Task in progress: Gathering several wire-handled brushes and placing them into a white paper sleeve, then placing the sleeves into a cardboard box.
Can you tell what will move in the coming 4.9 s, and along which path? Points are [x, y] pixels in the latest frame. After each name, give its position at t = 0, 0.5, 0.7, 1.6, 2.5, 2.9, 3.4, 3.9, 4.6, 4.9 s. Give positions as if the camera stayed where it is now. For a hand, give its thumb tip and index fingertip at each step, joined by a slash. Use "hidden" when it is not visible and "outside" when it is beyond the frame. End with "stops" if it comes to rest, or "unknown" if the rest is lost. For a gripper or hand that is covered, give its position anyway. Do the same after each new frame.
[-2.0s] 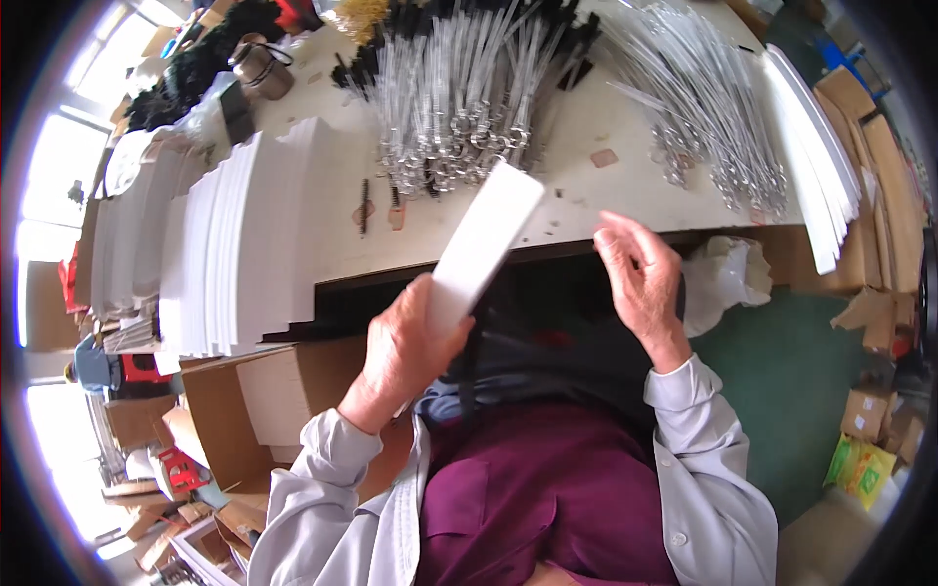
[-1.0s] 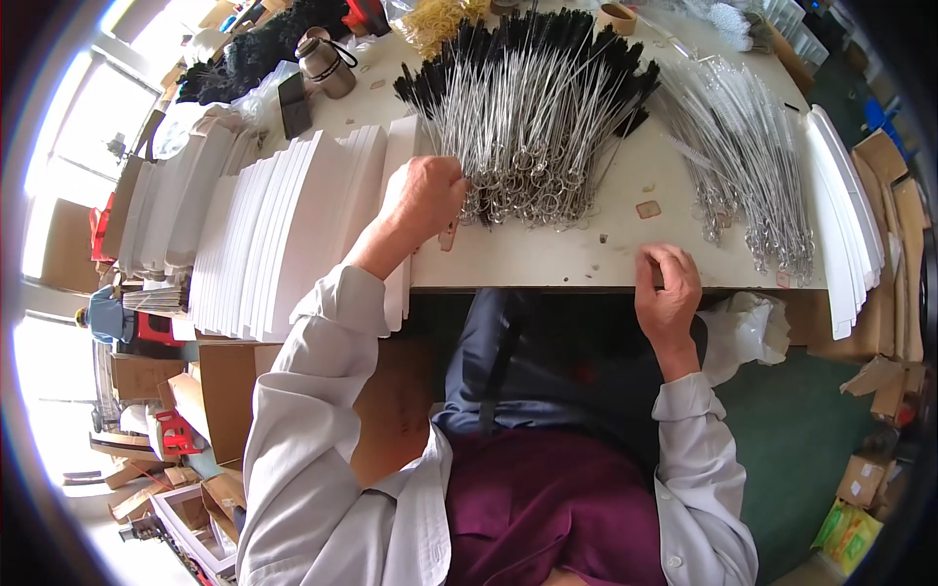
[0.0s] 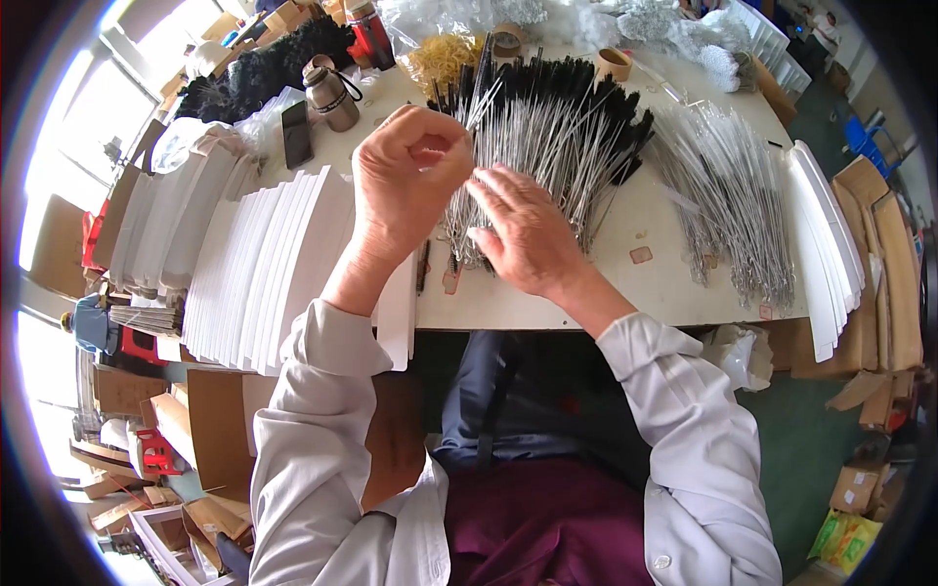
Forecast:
bunch of black-bristled wire brushes: [481, 100] [435, 62] [391, 136] [689, 314] [642, 304] [638, 331] [646, 342] [657, 365] [752, 347] [760, 370]
left hand: [457, 145]/[459, 140] [314, 80]/[330, 70] [246, 95]/[272, 77] [713, 235]/[703, 236] [579, 221]/[582, 224] [582, 275]/[578, 273] [601, 282]/[615, 270] [631, 357]/[636, 348] [715, 284]/[710, 278] [764, 284]/[753, 274]
right hand: [478, 229]/[479, 184] [461, 218]/[470, 180] [471, 264]/[473, 229] [719, 274]/[705, 245] [656, 336]/[637, 344] [659, 360]/[646, 368] [662, 368]/[648, 374] [663, 375]/[655, 378] [750, 362]/[736, 364] [761, 373]/[744, 372]

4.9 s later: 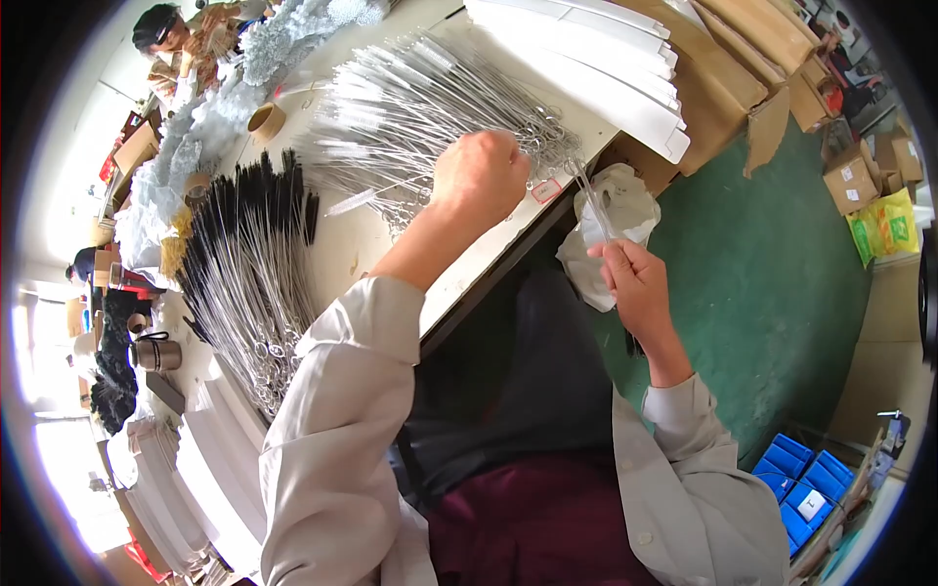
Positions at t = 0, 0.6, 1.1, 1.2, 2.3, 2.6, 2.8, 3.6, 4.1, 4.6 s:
bunch of black-bristled wire brushes: [607, 242] [607, 239] [524, 196] [515, 196] [620, 237] [566, 227] [508, 221] [418, 328] [419, 331] [439, 325]
bunch of white-bristled wire brushes: hidden [422, 105] [321, 87] [310, 93] [220, 146] [282, 291] [303, 372] [406, 368] [416, 338] [434, 330]
left hand: [522, 163]/[507, 164] [507, 132]/[502, 132] [456, 58]/[449, 63] [439, 53]/[434, 57] unknown
right hand: [609, 246]/[591, 259] [605, 234]/[586, 247] [516, 150]/[495, 168] [509, 156]/[488, 173] [617, 258]/[596, 252] [585, 262]/[568, 198] [521, 261]/[501, 263] [441, 352]/[435, 367] [450, 369]/[443, 357] [470, 351]/[465, 353]

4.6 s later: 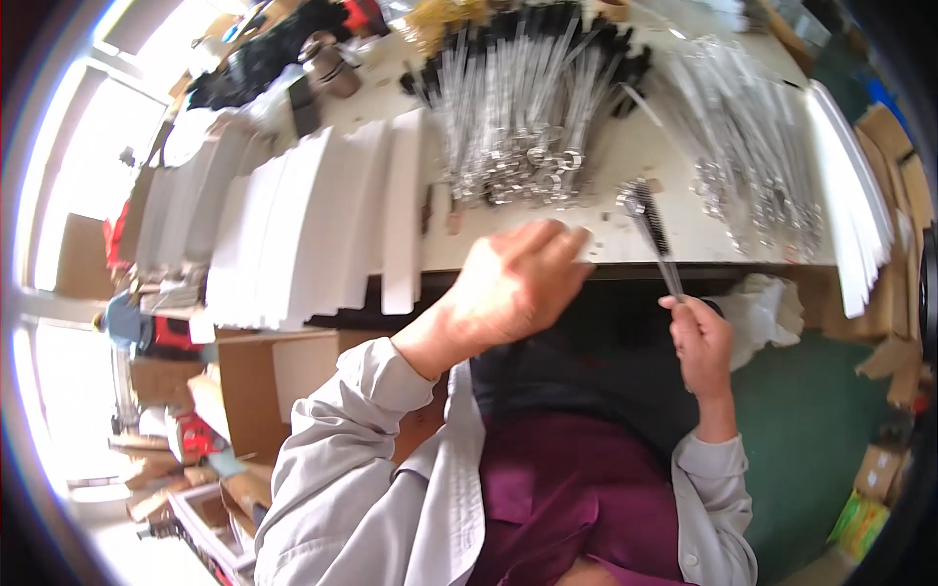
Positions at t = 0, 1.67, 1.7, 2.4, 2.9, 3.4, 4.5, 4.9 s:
white paper sleeve: [402, 212] [406, 185] [420, 185] [529, 215] [465, 216] [518, 238] [548, 325] [544, 331]
bunch of black-bristled wire brushes: [667, 267] [577, 323] [581, 322] [594, 302] [604, 287] hidden hidden hidden
bunch of white-bristled wire brushes: [660, 267] [573, 330] [577, 328] [596, 312] [610, 300] hidden [636, 304] [634, 307]
left hand: [566, 265]/[568, 231] [487, 223]/[507, 223] [499, 226]/[516, 225] [599, 277]/[618, 289] [504, 215]/[536, 218] [604, 309]/[617, 307] [579, 332]/[575, 298] [580, 339]/[583, 298]
right hand: [677, 305]/[662, 303] [609, 355]/[601, 367] [609, 352]/[601, 365] [624, 321]/[619, 338] [628, 327]/[634, 312] [624, 284]/[622, 296] [648, 304]/[652, 287] [642, 305]/[649, 296]

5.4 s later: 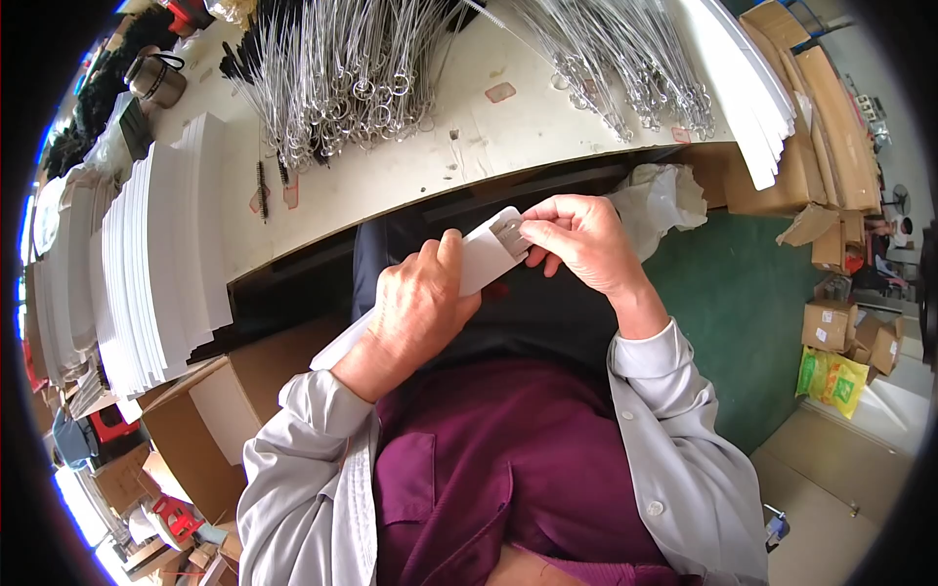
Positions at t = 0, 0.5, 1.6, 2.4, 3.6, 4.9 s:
white paper sleeve: [425, 287] [428, 293] [434, 295] [425, 296] [441, 305] [463, 293]
bunch of white-bristled wire brushes: [513, 236] [514, 242] [525, 255] [511, 246] hidden hidden
left hand: [464, 285]/[454, 242] [468, 292]/[457, 251] [466, 298]/[460, 252] [461, 291]/[451, 252] [471, 309]/[467, 252] [490, 306]/[471, 263]
right hand: [525, 224]/[518, 224] [522, 229]/[520, 230] [554, 220]/[539, 224] [527, 252]/[523, 240] [512, 263]/[510, 257] [485, 273]/[485, 271]

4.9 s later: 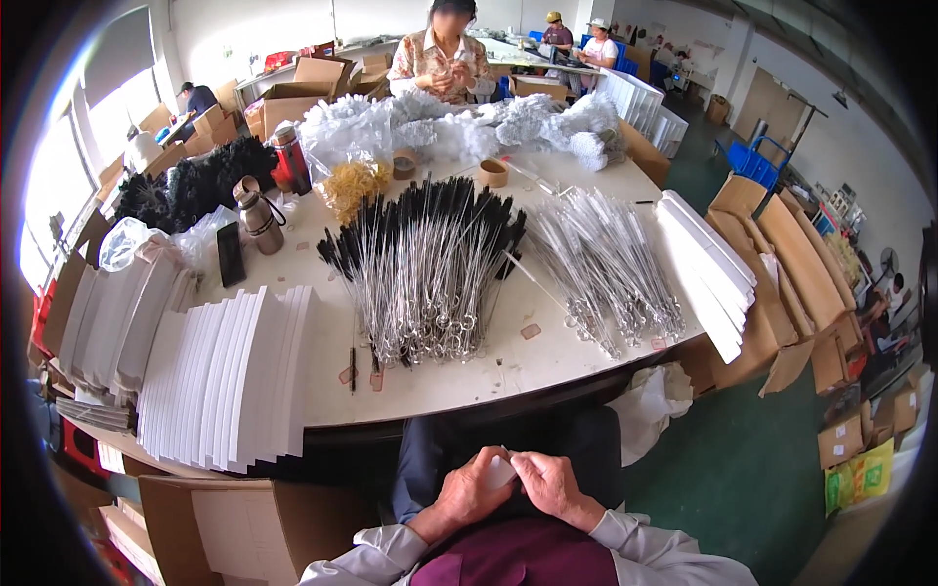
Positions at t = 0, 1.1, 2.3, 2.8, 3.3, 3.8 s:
right hand: [514, 460]/[513, 459] [508, 463]/[511, 468] [513, 461]/[518, 470] [513, 462]/[513, 444] [516, 459]/[514, 437] [515, 469]/[512, 446]

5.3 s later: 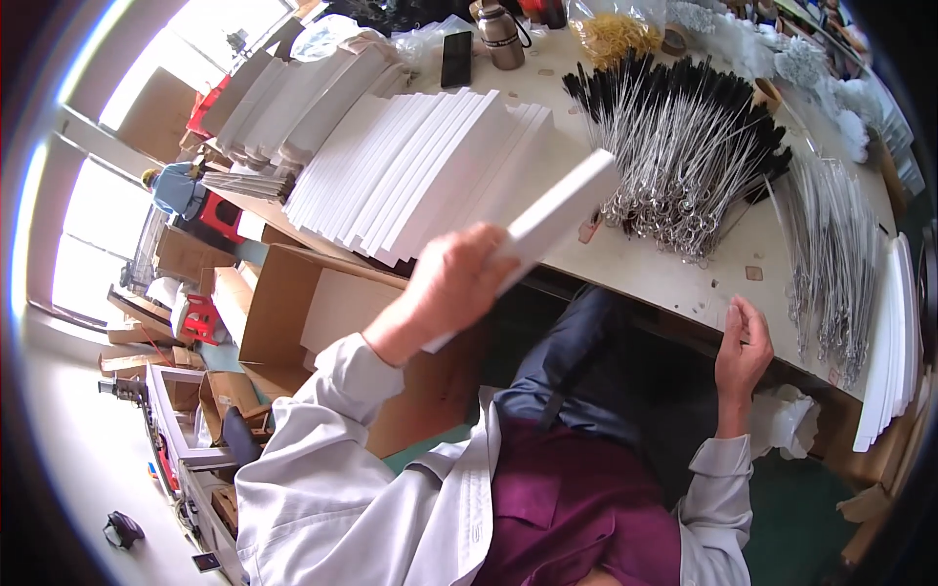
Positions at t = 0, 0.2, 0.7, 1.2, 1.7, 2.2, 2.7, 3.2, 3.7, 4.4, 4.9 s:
white paper sleeve: [525, 242] [491, 180] [483, 178] stops
bunch of white-bristled wire brushes: [799, 300] [799, 300] [799, 300] [799, 300] [804, 300] [803, 294] [797, 298] [804, 305] [793, 290] [812, 316] [875, 348]
left hand: [511, 264]/[500, 247] [463, 204]/[451, 191] [425, 193]/[428, 161] [432, 222]/[430, 175] [622, 332]/[642, 301] [726, 349]/[739, 331] [765, 358]/[781, 340] [770, 356]/[781, 341] [778, 345]/[770, 336] [783, 313]/[768, 307] [780, 313]/[763, 307]
right hand: [734, 308]/[736, 300] [733, 300]/[733, 295] [726, 303]/[726, 298] [723, 304]/[724, 300] [794, 355]/[807, 347] [794, 354]/[796, 359] [783, 361]/[791, 365] [801, 360]/[805, 369] [792, 346]/[792, 361] [810, 393]/[805, 401] [850, 425]/[841, 436]

